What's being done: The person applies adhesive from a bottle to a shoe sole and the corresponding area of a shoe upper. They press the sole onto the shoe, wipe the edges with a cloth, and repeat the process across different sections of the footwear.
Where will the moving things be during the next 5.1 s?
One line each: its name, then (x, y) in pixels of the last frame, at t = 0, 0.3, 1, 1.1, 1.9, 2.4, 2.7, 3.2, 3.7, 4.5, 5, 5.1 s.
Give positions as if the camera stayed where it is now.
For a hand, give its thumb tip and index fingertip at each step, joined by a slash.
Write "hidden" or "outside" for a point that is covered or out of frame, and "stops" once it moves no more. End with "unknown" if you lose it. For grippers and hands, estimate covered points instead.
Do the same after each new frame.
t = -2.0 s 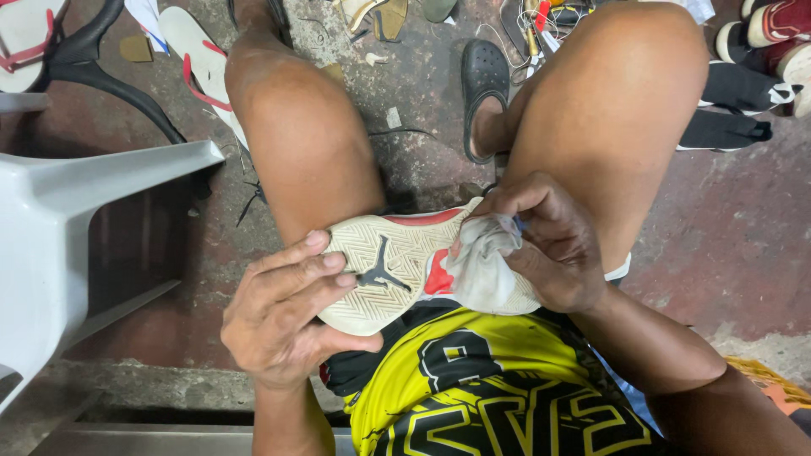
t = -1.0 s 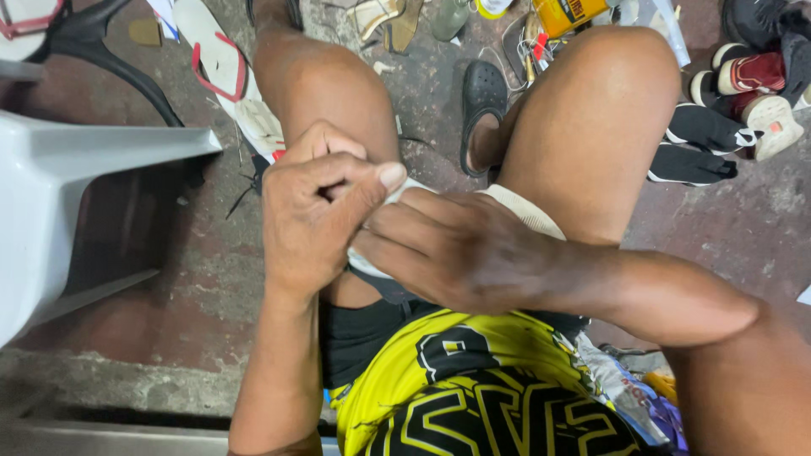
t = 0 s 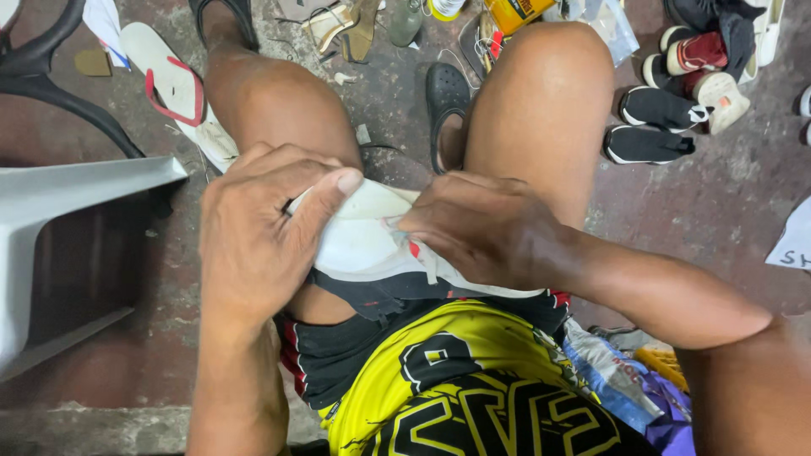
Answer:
black and white sneaker with loose cream sole: (412, 256) (420, 257) (417, 251) (418, 252) (356, 228) (387, 173) (383, 175) (395, 169) (416, 170) (436, 170) (409, 167) (400, 159)
small white wiping cloth: (412, 241) (390, 221) hidden hidden hidden (419, 241) (407, 224) (424, 232) (490, 278) (579, 161) (589, 153) (596, 148)
left hand: (352, 180)/(343, 178) (339, 158)/(329, 178) (304, 221)/(278, 160) (345, 235)/(280, 160) (416, 260)/(316, 156) (418, 239)/(338, 160) (416, 234)/(338, 158) (397, 244)/(382, 145) (457, 263)/(408, 154) (438, 278)/(427, 210) (430, 262)/(417, 213) (398, 260)/(383, 211)
right hand: (421, 244)/(404, 223) (432, 245)/(393, 215) (417, 233)/(362, 198) (413, 225)/(365, 198) (388, 222)/(372, 214) (430, 221)/(401, 193) (429, 216)/(413, 187) (420, 241)/(397, 239) (476, 269)/(484, 257) (623, 156)/(565, 145) (627, 148)/(573, 136) (634, 146)/(582, 135)

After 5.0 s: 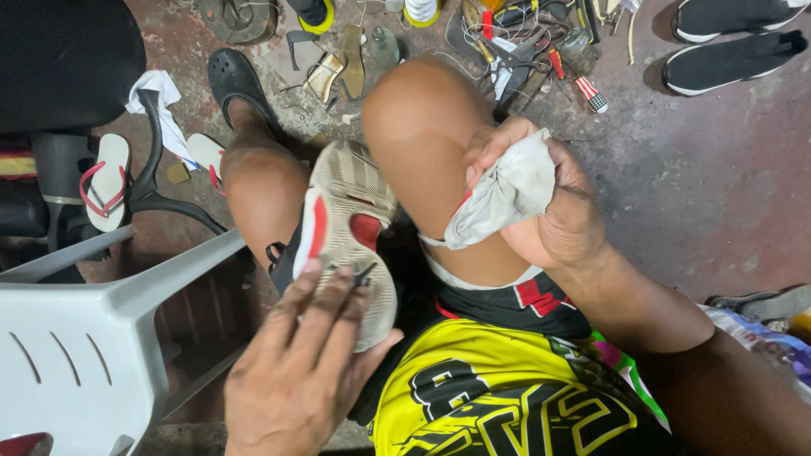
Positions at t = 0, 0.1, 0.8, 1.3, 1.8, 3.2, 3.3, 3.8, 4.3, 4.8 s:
black and white sneaker with loose cream sole: (342, 247) (331, 243) (310, 257) (308, 259) (310, 258) (314, 259) (314, 259) (310, 259) (301, 262) (300, 269)
small white wiping cloth: (507, 187) (508, 184) (337, 337) (313, 348) (308, 366) (349, 312) (352, 303) (305, 350) (320, 304) (308, 312)
left hand: (386, 325)/(354, 288) (352, 331)/(318, 298) (281, 302)/(284, 294) (273, 288)/(278, 293) (277, 286)/(284, 286) (311, 334)/(285, 316) (307, 328)/(285, 315) (296, 302)/(279, 290) (290, 305)/(287, 285) (289, 289)/(281, 276)
right hand: (537, 177)/(494, 170) (539, 176)/(498, 169) (364, 337)/(362, 313) (320, 352)/(308, 342) (313, 357)/(304, 343) (358, 312)/(341, 295) (361, 298)/(347, 288) (325, 337)/(297, 331) (357, 322)/(312, 315) (345, 316)/(309, 301)

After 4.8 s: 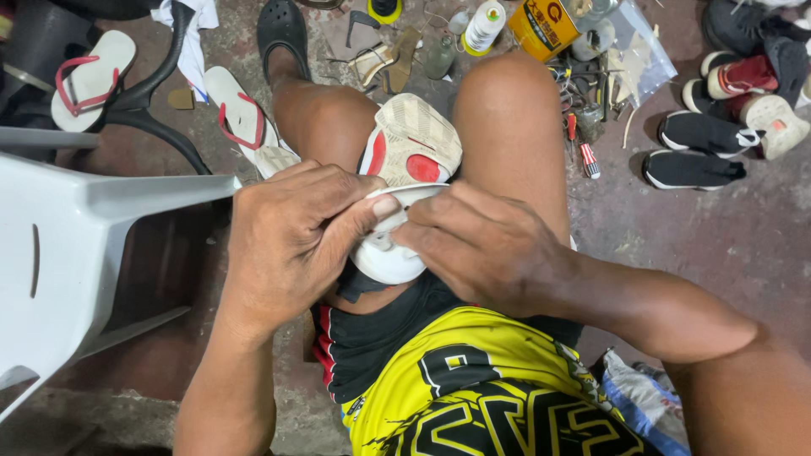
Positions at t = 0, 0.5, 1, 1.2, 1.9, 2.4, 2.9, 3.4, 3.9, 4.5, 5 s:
black and white sneaker with loose cream sole: (400, 190) (406, 191) (403, 184) (420, 179) (419, 180) (397, 175) (402, 179) (400, 184) (394, 183) (381, 179) (368, 160)
small white wiping cloth: (387, 238) (391, 220) (488, 172) (462, 203) (418, 249) (415, 234) (411, 216) (571, 154) (567, 179) (573, 176) (587, 175)
left hand: (390, 204)/(380, 191) (385, 184)/(379, 177) (351, 185)/(345, 181) (395, 245)/(380, 200) (412, 226)/(392, 209) (398, 168)/(377, 171) (352, 177)/(355, 172) (380, 241)/(338, 201) (339, 216)/(313, 246) (322, 219)/(296, 244) (259, 198)/(293, 200)
right hand: (418, 255)/(397, 226) (429, 237)/(405, 215) (503, 167)/(501, 158) (475, 205)/(472, 191) (460, 268)/(423, 234) (435, 252)/(389, 213) (434, 213)/(413, 202) (590, 150)/(581, 135) (582, 177)/(577, 161) (590, 172)/(579, 162) (608, 167)/(594, 158)

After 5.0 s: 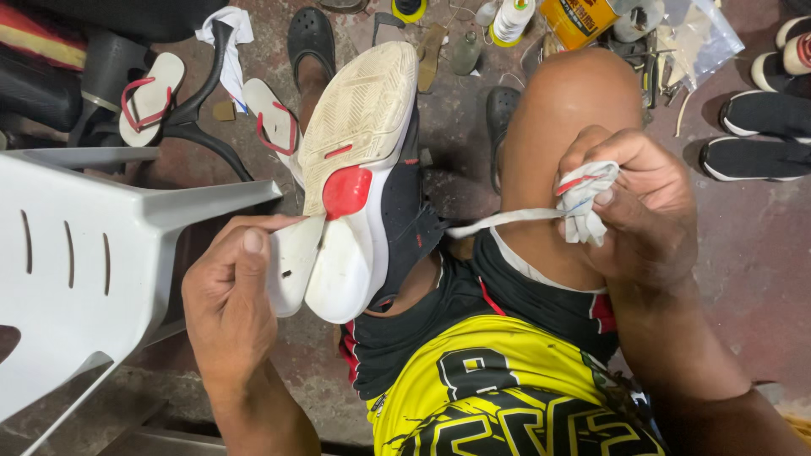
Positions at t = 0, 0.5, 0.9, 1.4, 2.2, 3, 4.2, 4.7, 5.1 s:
black and white sneaker with loose cream sole: (361, 187) (384, 183) (427, 157) (421, 168) (423, 164) (430, 164) stops
small white wiping cloth: (584, 200) (615, 203) (677, 184) (623, 153) (595, 151) (549, 141) (768, 49) (569, 84) (514, 84)
left hand: (253, 232)/(290, 228) (310, 192)/(295, 241) (370, 133)/(353, 172) (410, 155)/(403, 154) (391, 176)/(380, 169) (528, 135)/(534, 123) (433, 71)/(421, 55) (419, 74)/(412, 69) (455, 95)/(445, 56)
right hand: (606, 194)/(593, 182) (638, 198)/(626, 181) (703, 182)/(692, 165) (644, 150)/(631, 140) (614, 146)/(607, 134) (553, 157)/(558, 128) (792, 37)/(776, 47) (578, 76)/(574, 70) (517, 85)/(514, 80)

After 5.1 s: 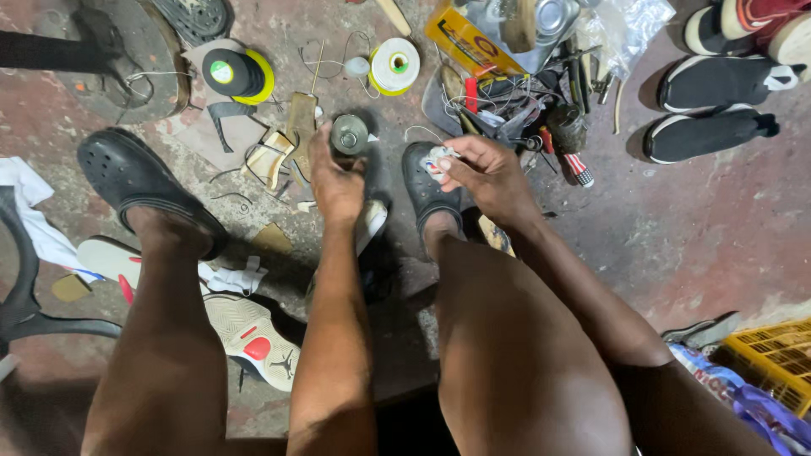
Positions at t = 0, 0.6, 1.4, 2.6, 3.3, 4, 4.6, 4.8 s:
black and white sneaker with loose cream sole: (374, 241) (374, 241) (374, 241) (374, 241) (341, 223) outside outside outside
small white wiping cloth: (440, 162) (390, 135) (396, 144) (494, 181) (594, 231) outside outside outside
clear glass bottle: (348, 137) (382, 160) (380, 187) (345, 119) stops
left hand: (364, 163)/(330, 120) (397, 181)/(372, 149) (401, 203)/(380, 184) (346, 175)/(330, 164) (304, 276)/(287, 260) outside outside outside
right hand: (445, 165)/(438, 152) (393, 139)/(388, 125) (399, 141)/(396, 138) (505, 177)/(497, 179) (577, 222)/(570, 217) outside outside outside

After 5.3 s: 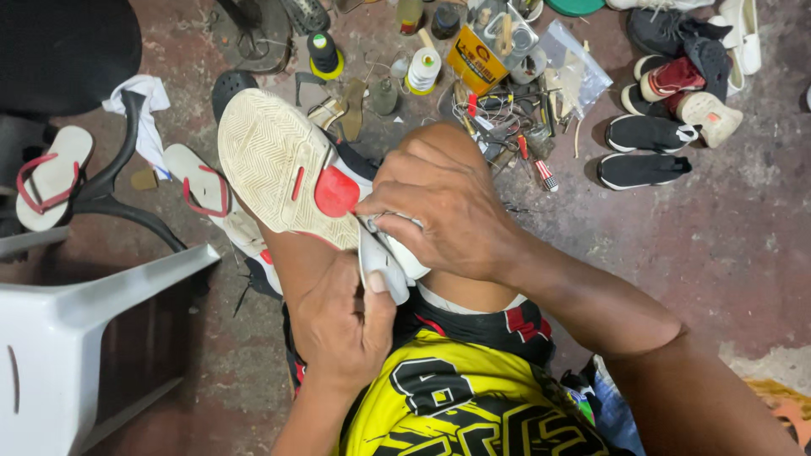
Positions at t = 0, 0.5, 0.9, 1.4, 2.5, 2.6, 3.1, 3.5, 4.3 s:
black and white sneaker with loose cream sole: (323, 196) (349, 197) (388, 196) (377, 234) (406, 178) (382, 180) (406, 177) (433, 181) (408, 174)
small white wiping cloth: (380, 223) (407, 194) (418, 259) (424, 238) (368, 246) (392, 272) (418, 271) (391, 214) (383, 230)
left hand: (375, 274)/(378, 273) (385, 231)/(389, 255) (390, 182)/(394, 228) (378, 179)/(388, 223) (357, 188)/(372, 219) (353, 190)/(370, 222) (352, 194)/(370, 225) (357, 197)/(360, 234) (338, 240)/(364, 243)
right hand: (379, 224)/(365, 207) (399, 203)/(396, 185) (435, 261)/(426, 243) (422, 237)/(425, 222) (384, 249)/(381, 234) (399, 265)/(394, 251) (421, 267)/(418, 252) (386, 206)/(389, 195) (382, 230)/(375, 217)

